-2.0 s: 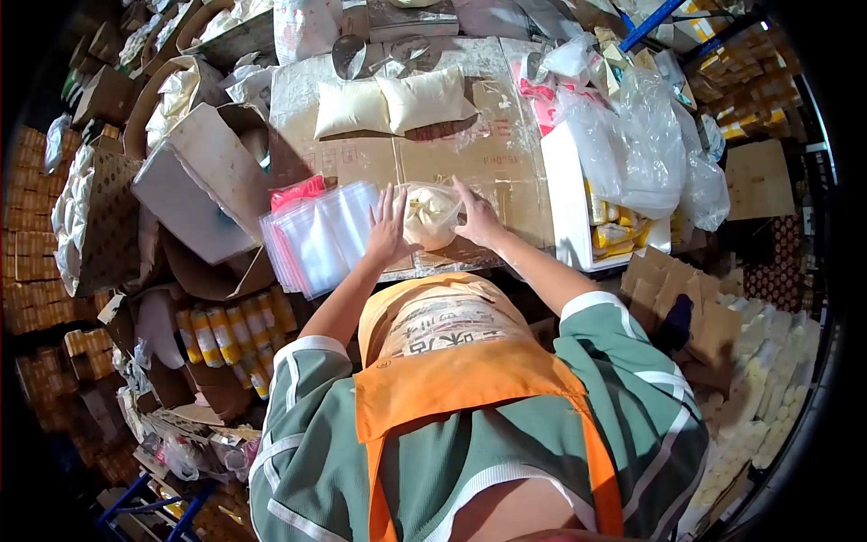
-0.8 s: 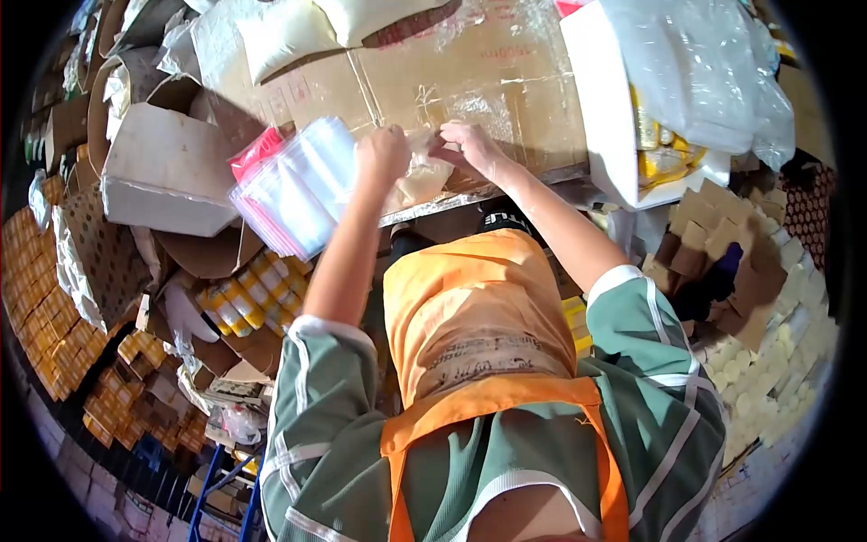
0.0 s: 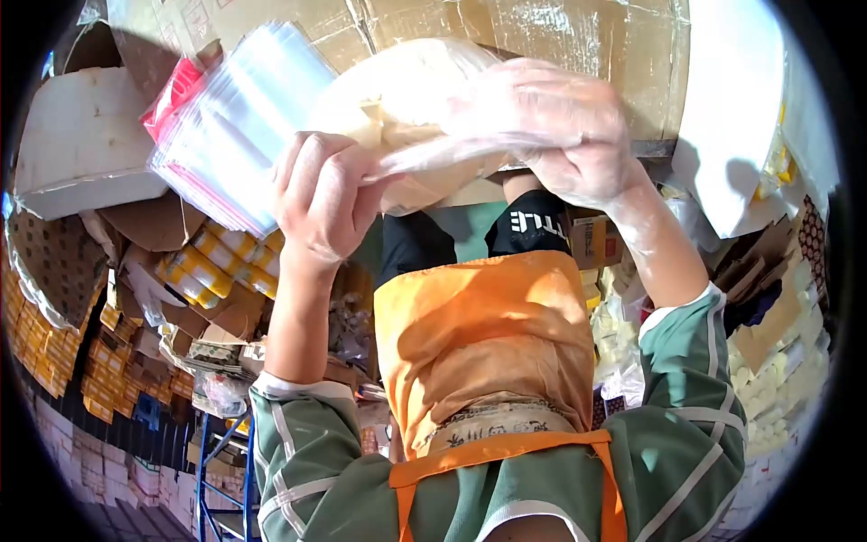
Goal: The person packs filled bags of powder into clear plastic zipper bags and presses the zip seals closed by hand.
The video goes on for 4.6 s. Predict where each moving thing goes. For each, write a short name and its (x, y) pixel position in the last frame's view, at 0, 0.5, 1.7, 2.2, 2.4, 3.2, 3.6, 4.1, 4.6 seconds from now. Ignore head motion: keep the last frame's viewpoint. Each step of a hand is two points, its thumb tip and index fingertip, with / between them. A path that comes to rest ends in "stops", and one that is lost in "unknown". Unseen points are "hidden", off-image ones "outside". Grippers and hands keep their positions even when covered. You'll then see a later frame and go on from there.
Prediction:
clear zipper bag packed with powder: (413, 125) (467, 135) (460, 102) (462, 103) (446, 96) (460, 90) (447, 87) (424, 78) (422, 90)
left hand: (393, 152)/(360, 156) (488, 56)/(437, 68) (466, 51)/(456, 55) (465, 53)/(455, 56) (430, 28)/(428, 43) (425, 36)/(411, 35) (407, 17)/(397, 33) (433, 61)/(412, 30) (421, 57)/(403, 33)
right hand: (490, 155)/(467, 132) (463, 66)/(450, 92) (498, 46)/(501, 54) (481, 42)/(487, 55) (487, 42)/(485, 53) (482, 32)/(469, 31) (462, 44)/(467, 52) (467, 38)/(459, 32) (450, 36)/(439, 29)

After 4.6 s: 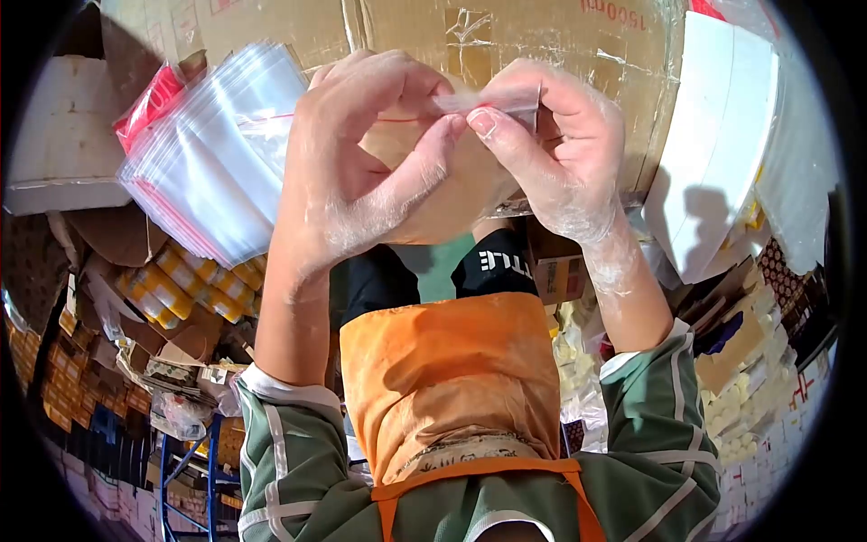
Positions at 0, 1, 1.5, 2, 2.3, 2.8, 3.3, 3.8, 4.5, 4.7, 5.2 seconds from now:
clear zipper bag packed with powder: (440, 169) (407, 158) (345, 151) (375, 96) (365, 41) (388, 21) (396, 17) (411, 51) (454, 137) (457, 138) (524, 176)
left hand: (441, 131)/(425, 100) (352, 129)/(343, 114) (209, 148)/(201, 148) (303, 80)/(313, 43) (381, 76)/(330, 33) (435, 43)/outside (416, 1)/outside (399, 47)/(325, 32) (439, 167)/(412, 160) (460, 171)/(429, 142) (491, 192)/(514, 182)
right hand: (479, 117)/(468, 105) (559, 191)/(593, 180) (543, 161)/(578, 162) (509, 99)/outside (398, 95)/(394, 40) (447, 23)/outside (439, 47)/outside (436, 52)/outside (496, 153)/(519, 125) (505, 143)/(504, 113) (574, 165)/(526, 158)

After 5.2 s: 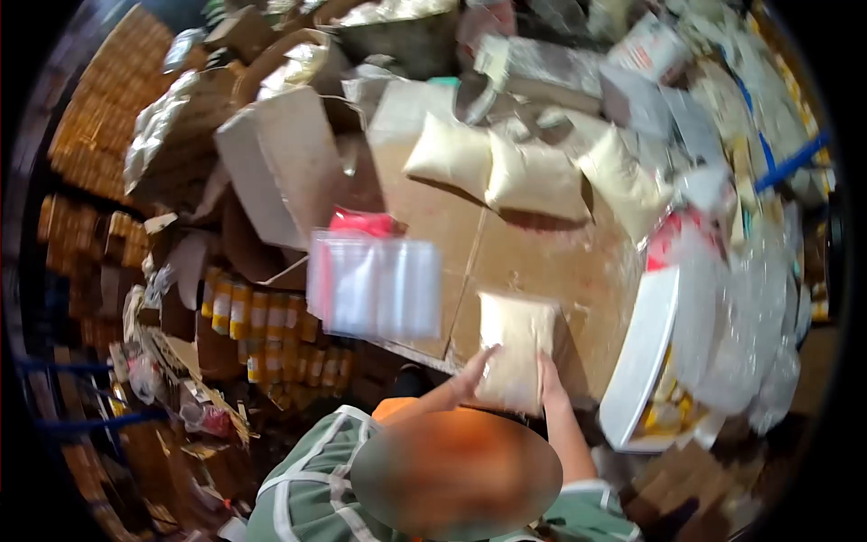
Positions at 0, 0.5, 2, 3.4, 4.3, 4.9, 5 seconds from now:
clear zipper bag packed with powder: (515, 350) (470, 295) hidden hidden hidden hidden hidden
empty clear zipper bag: hidden hidden (385, 282) (476, 406) (416, 406) (370, 427) (376, 437)
left hand: (497, 343)/(510, 354) (443, 289)/(466, 303) (373, 314)/(378, 290) (444, 392)/(458, 378) (355, 400)/(341, 382) (341, 416)/(369, 397) (344, 420)/(368, 403)
right hand: (540, 348)/(520, 347) (498, 291)/(499, 283) (384, 319)/(403, 305) (481, 417)/(466, 420) (468, 392)/(455, 390) (383, 420)/(370, 419) (390, 430)/(377, 427)

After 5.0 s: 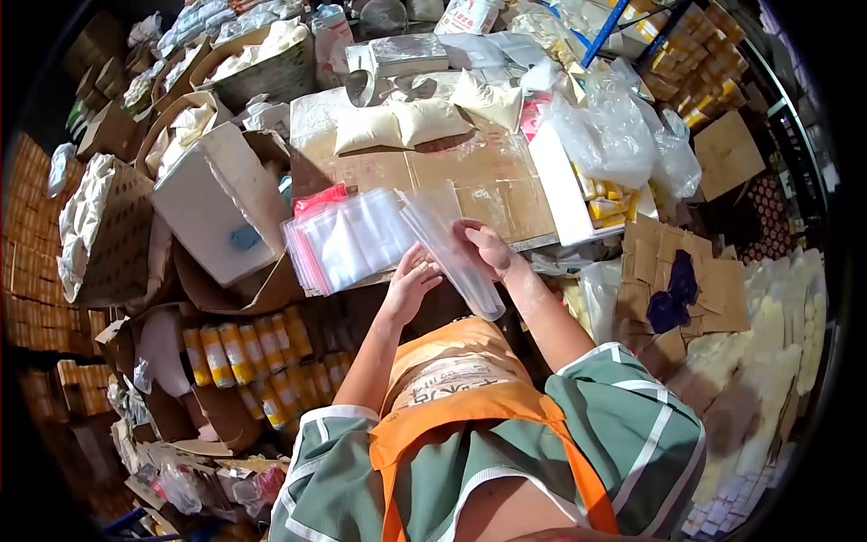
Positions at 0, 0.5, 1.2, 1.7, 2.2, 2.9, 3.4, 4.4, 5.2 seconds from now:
empty clear zipper bag: (451, 251) (439, 250) (434, 274) (489, 244) (534, 225) (445, 201) (366, 167) (397, 220) (368, 315)
left hand: (422, 261)/(427, 246) (409, 259)/(414, 263) (468, 246)/(468, 249) (504, 250)/(504, 252) (512, 195)/(512, 225) (411, 193)/(384, 133) (390, 176)/(394, 150) (359, 224)/(362, 219) (387, 357)/(395, 365)
right hand: (460, 223)/(450, 230) (452, 211)/(445, 214) (484, 247)/(481, 249) (509, 256)/(502, 253) (524, 212)/(533, 234) (450, 200)/(448, 194) (407, 177)/(400, 172) (450, 227)/(452, 225) (394, 122)/(401, 113)

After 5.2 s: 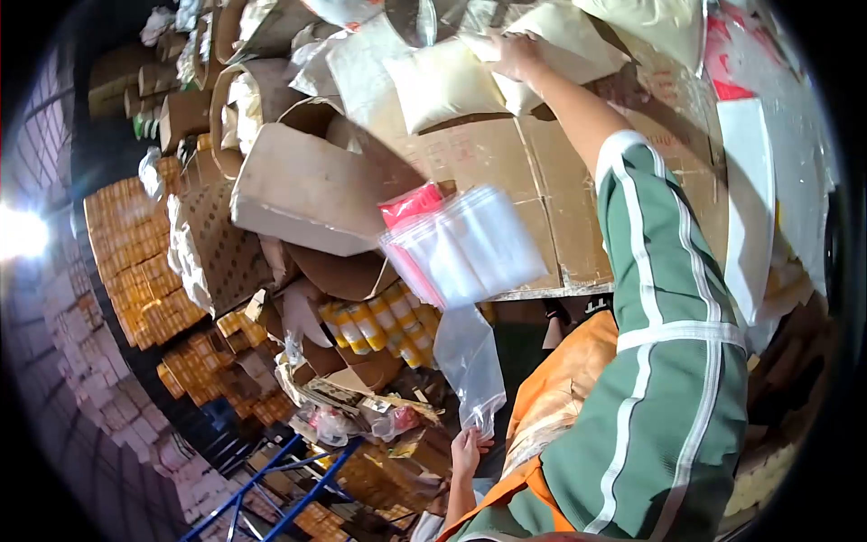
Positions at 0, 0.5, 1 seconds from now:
empty clear zipper bag: (470, 366) (486, 319) (427, 203)
pillow-shaped bag of cream powder: (549, 54) (594, 184) (590, 206)
left hand: (472, 428)/(481, 428) (455, 370)/(477, 379) (422, 265)/(426, 245)
right hand: (487, 64)/(495, 38) (612, 219)/(610, 174) (582, 219)/(584, 171)

